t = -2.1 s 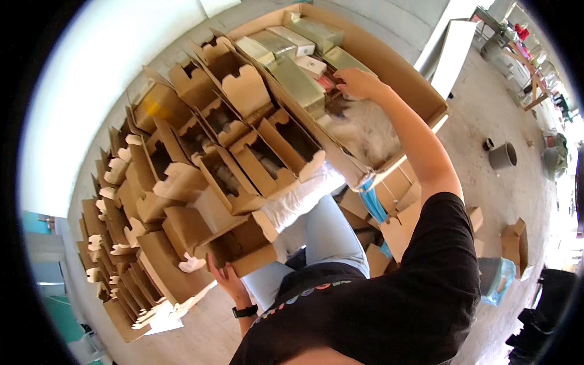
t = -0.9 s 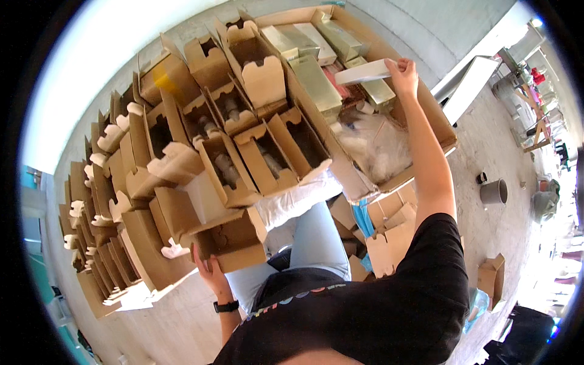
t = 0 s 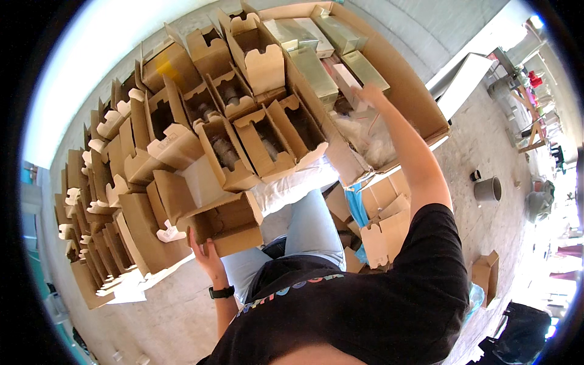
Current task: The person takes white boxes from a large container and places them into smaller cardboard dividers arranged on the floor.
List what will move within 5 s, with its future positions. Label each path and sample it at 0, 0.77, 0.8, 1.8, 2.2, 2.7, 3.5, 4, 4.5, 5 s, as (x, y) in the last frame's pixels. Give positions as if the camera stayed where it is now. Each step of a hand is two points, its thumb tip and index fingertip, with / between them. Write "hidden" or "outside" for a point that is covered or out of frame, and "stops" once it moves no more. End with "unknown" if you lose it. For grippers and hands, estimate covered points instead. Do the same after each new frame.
long white product box: (349, 86) (286, 135) (259, 149) (204, 227) (211, 225) (215, 223) (218, 217) (223, 222) (227, 235) (223, 221)
right hand: (350, 86)/(364, 93) (292, 170)/(290, 147) (272, 194)/(271, 173) (250, 215)/(242, 208) (249, 212)/(236, 204) (247, 214)/(234, 203) (229, 215)/(227, 189) (236, 225)/(225, 210) (251, 225)/(233, 214) (234, 196)/(232, 187)

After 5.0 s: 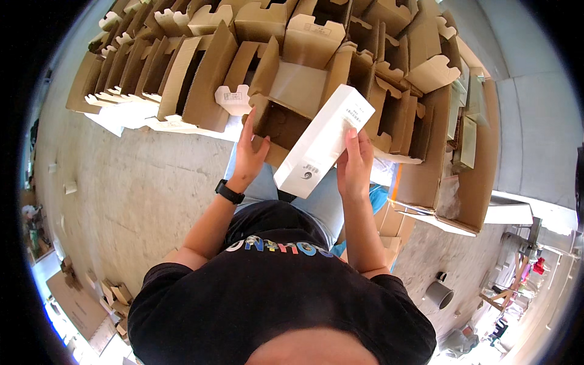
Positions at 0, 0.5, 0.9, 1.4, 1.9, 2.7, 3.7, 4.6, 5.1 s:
long white product box: (324, 141) (319, 117) (316, 99) (301, 89) (332, 83) (334, 79) (327, 75) (299, 93) (313, 89)
small open cardboard box: (283, 132) (290, 145) (290, 138) (298, 140) (288, 134) (287, 134) (288, 134) (285, 135) (291, 137)
right hand: (345, 131)/(342, 121) (341, 133)/(350, 116) (354, 129)/(345, 117) (284, 132)/(284, 116) (295, 123)/(304, 104) (302, 118)/(308, 102) (314, 120)/(322, 106) (313, 141)/(321, 123) (341, 127)/(347, 114)

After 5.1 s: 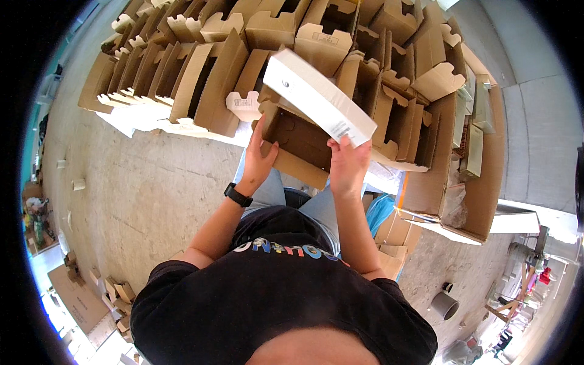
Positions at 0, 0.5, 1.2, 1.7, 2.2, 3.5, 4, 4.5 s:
long white product box: (319, 97) (328, 138) (315, 117) (339, 117) (399, 133) (486, 188) (481, 147) (466, 148)
small open cardboard box: (299, 143) (295, 137) (293, 143) (291, 144) stops
left hand: (276, 144)/(262, 115) (276, 146)/(263, 116) (276, 144)/(263, 115) (275, 145)/(262, 115) (270, 142)/(259, 114) (262, 141)/(265, 123) stops
right hand: (347, 133)/(353, 120) (380, 129)/(366, 113) (310, 171)/(308, 158) (323, 163)/(347, 138) (363, 171)/(383, 140) (484, 198)/(476, 191) (482, 157)/(488, 161) (467, 152)/(471, 159)

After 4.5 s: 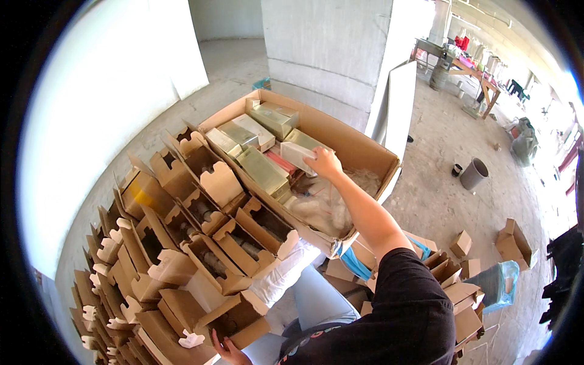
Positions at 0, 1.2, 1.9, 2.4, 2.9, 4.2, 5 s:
long white product box: (299, 158) (285, 157) stops
right hand: (302, 160)/(314, 153) (310, 149)/(316, 141) (314, 176)/(311, 165) (320, 163)/(312, 159) (315, 189)/(310, 185) (326, 227)/(311, 218) (329, 167)/(325, 164)

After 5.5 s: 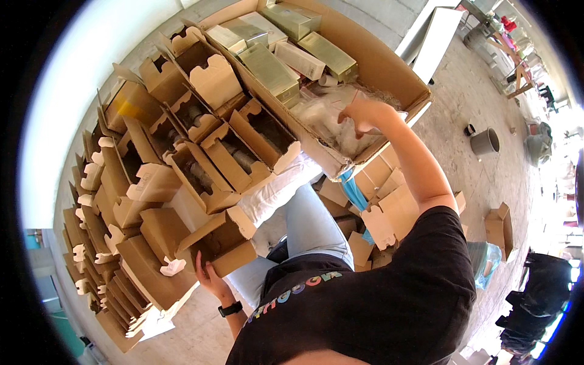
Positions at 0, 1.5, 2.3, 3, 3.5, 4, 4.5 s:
white item in clear plastic wrap: (349, 139) (356, 90) (330, 77) (344, 71) (340, 71) (348, 70) (349, 71)
right hand: (360, 136)/(346, 123) (337, 65)/(335, 62) (338, 61)/(332, 57) (367, 50)/(344, 57) (339, 70)/(347, 55) (338, 71)/(347, 54) (338, 67)/(337, 54)

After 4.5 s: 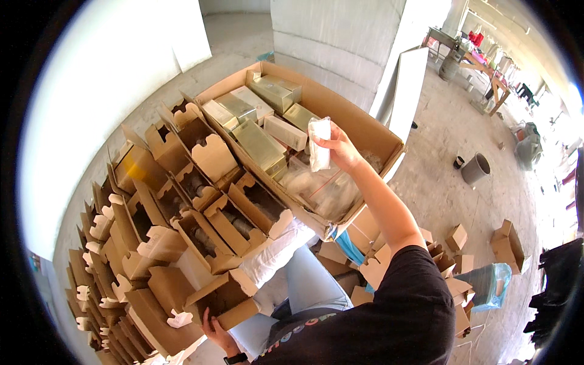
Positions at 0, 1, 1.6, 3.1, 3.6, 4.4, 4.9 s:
small open cardboard box: (224, 301) (223, 299) (229, 291) (222, 295) (225, 298) (230, 302) (230, 301)
white item in clear plastic wrap: (319, 144) (321, 142) (356, 105) (230, 328) (217, 304) (229, 304) (229, 304)
left hand: (213, 318)/(207, 310) (212, 315)/(206, 307) (216, 304)/(204, 296) (217, 312)/(203, 304) (217, 313)/(203, 305) (222, 317)/(206, 310) (221, 316)/(204, 309)
right hand: (315, 139)/(314, 125) (318, 155)/(326, 134) (343, 100)/(355, 96) (232, 325)/(218, 330) (229, 301)/(216, 296) (262, 270)/(255, 264) (249, 268)/(233, 271)

